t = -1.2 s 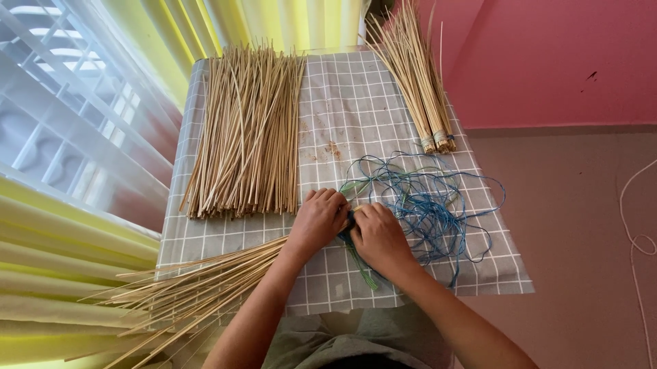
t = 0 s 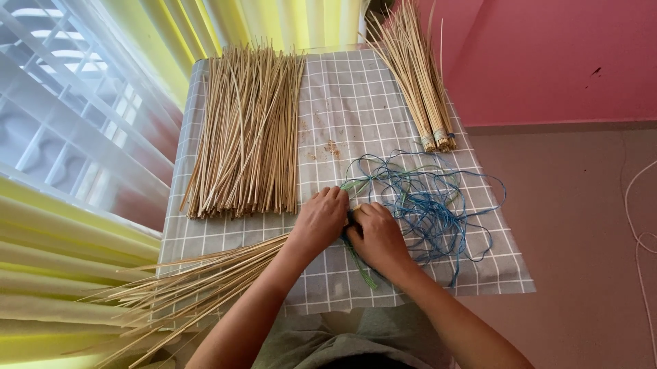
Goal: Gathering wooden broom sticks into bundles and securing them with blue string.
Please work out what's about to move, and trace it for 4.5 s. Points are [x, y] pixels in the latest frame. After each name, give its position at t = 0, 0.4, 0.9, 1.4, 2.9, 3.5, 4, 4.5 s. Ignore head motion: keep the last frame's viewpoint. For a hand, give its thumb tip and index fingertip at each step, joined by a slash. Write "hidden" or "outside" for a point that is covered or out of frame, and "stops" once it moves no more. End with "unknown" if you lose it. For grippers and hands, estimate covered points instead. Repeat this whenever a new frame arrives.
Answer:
stick bundle tied with blue string: [236, 266] [241, 262] [242, 255] [254, 242] [432, 62] [415, 55] [398, 61] [395, 64]
left hand: [342, 209]/[341, 203] [347, 207]/[343, 207] [359, 197]/[353, 196] [388, 248]/[390, 228] [422, 141]/[442, 134] [416, 115]/[412, 116] [401, 127]/[396, 126] [394, 136]/[394, 129]
right hand: [351, 228]/[354, 222] [353, 224]/[357, 218] [366, 222]/[369, 217] [379, 227]/[371, 232] [432, 94]/[429, 105] [412, 89]/[430, 97] [398, 101]/[410, 103] [395, 107]/[412, 89]

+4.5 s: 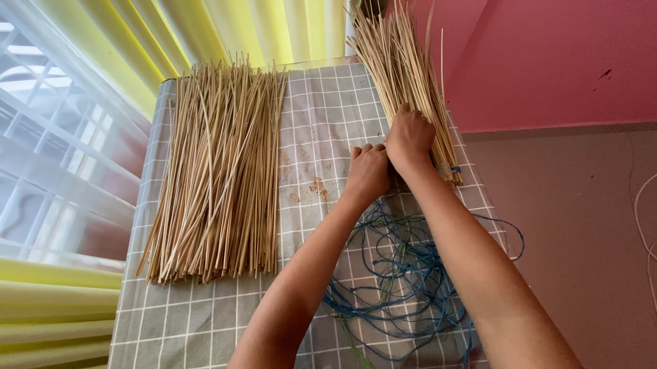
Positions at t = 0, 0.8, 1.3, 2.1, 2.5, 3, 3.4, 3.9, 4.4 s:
stick bundle tied with blue string: [388, 92] [390, 103] [395, 103] [384, 111] stops
few thin wooden sticks: hidden hidden hidden hidden hidden hidden [275, 133] [267, 130] [300, 135]
left hand: [389, 170]/[389, 162] [407, 154]/[394, 134] [411, 162]/[400, 148] [348, 177]/[346, 178] [284, 208]/[270, 209] [266, 203]/[256, 212] [292, 188]/[289, 184] [288, 185]/[290, 182] [296, 192]/[298, 182]
right hand: [389, 134]/[408, 114] [426, 126]/[453, 139] [425, 133]/[446, 153] [430, 120]/[441, 116] [301, 205]/[302, 205] [304, 200]/[300, 202] [295, 206]/[292, 207] [321, 186]/[314, 190] [304, 204]/[294, 213]

